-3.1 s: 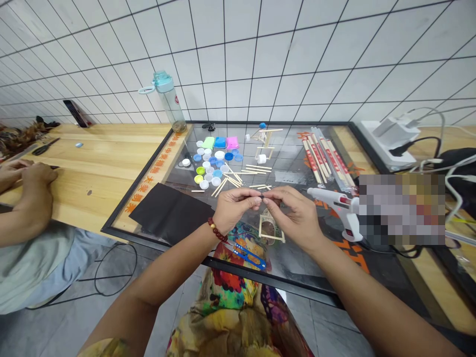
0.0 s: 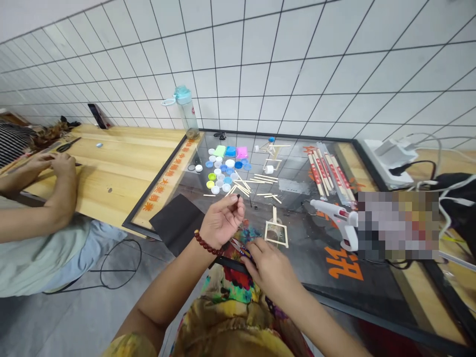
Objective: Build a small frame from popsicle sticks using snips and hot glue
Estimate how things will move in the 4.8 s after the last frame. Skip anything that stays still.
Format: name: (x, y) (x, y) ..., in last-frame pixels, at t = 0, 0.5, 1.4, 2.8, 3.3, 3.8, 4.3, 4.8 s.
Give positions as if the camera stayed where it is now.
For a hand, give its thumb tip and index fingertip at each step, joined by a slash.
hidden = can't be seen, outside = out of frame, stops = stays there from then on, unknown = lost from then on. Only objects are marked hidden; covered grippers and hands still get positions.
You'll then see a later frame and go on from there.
small black paper strip: (238, 196) (235, 178) (242, 203) (254, 228) (251, 231) (250, 237) (252, 237) (256, 238)
blue-handled snips: (244, 252) (261, 245) (268, 226) (274, 229) (271, 233) (266, 240) (277, 238) (282, 240)
left hand: (239, 198)/(235, 196) (239, 183)/(234, 179) (242, 205)/(240, 192) (252, 229)/(248, 218) (250, 232)/(248, 219) (249, 239)/(248, 222) (262, 241)/(255, 230) (258, 237)/(254, 241)
right hand: (248, 255)/(248, 253) (262, 249)/(260, 248) (249, 228)/(244, 223) (258, 228)/(254, 228) (251, 236)/(251, 226) (252, 239)/(247, 236) (257, 236)/(256, 235) (258, 242)/(261, 231)

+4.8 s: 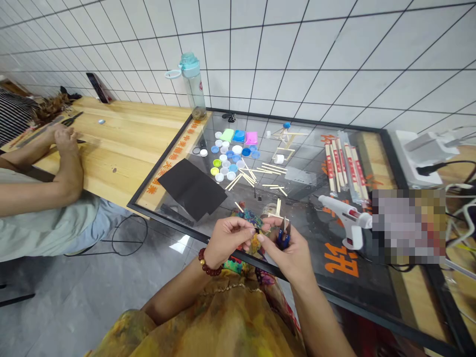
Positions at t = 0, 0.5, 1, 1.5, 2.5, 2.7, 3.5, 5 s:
small black paper strip: (257, 230) (255, 228) (251, 224) (252, 224) (255, 224) (251, 222) (251, 218) (258, 223)
blue-handled snips: (283, 235) (277, 232) (271, 232) (268, 227) (268, 238) (268, 240) (260, 237) (268, 248)
left hand: (259, 230)/(254, 233) (253, 229)/(250, 233) (249, 224)/(250, 225) (253, 225)/(251, 225) (254, 225)/(248, 213) (248, 218)/(242, 210) (249, 219)/(242, 209) (258, 224)/(249, 212)
right hand: (258, 234)/(263, 224) (259, 228)/(259, 232) (254, 231)/(253, 231) (252, 226)/(253, 221) unknown

